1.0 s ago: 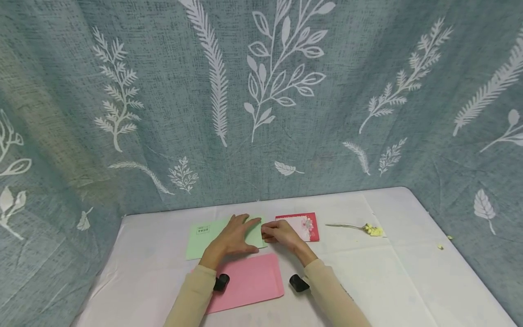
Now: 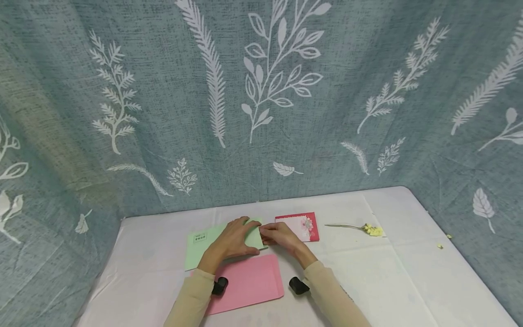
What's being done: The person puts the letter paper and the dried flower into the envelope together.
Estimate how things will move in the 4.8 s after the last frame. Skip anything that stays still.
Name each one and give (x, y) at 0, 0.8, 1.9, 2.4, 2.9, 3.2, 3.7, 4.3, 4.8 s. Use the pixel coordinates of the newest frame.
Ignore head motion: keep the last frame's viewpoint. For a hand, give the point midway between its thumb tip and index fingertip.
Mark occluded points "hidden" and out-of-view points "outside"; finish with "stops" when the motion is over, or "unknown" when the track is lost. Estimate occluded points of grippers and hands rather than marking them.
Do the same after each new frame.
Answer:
red and white floral letter paper: (297, 228) (297, 228) (297, 228) (298, 228) (298, 228) (296, 227) (295, 225) (284, 223) (281, 231)
right hand: (250, 228) (255, 222) (288, 213) (301, 219) (303, 224) (302, 222) (301, 217) (291, 218) (287, 225)

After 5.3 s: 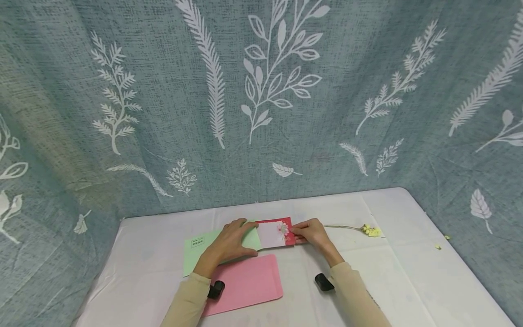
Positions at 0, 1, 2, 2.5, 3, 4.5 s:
red and white floral letter paper: (272, 233) (260, 235) (263, 236) hidden hidden hidden
right hand: (280, 227) (266, 229) (255, 233) (253, 233) (262, 228) (349, 215)

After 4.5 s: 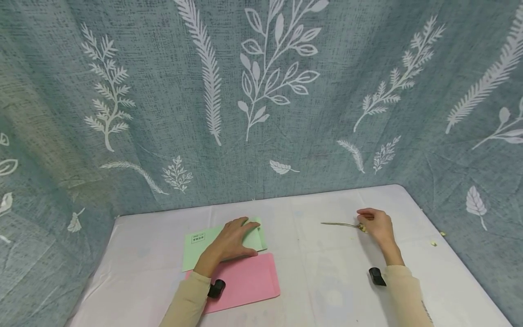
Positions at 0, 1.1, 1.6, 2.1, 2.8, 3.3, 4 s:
yellow dried flower: (355, 225) (357, 227) (356, 227) (354, 223) (349, 217) (331, 222) (306, 231)
right hand: (346, 212) (356, 225) (354, 224) (353, 220) (351, 213) (335, 217) (309, 225)

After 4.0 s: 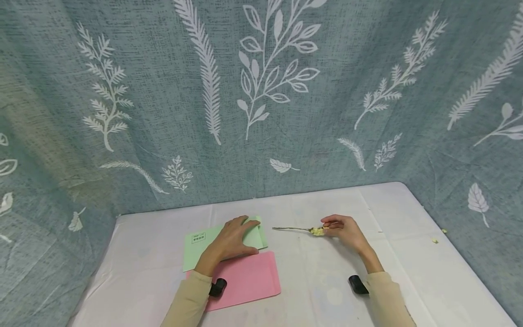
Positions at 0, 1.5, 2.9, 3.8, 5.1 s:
yellow dried flower: (307, 230) (275, 234) (267, 230) (263, 232) hidden
right hand: (310, 224) (279, 225) (266, 221) (257, 222) (252, 220)

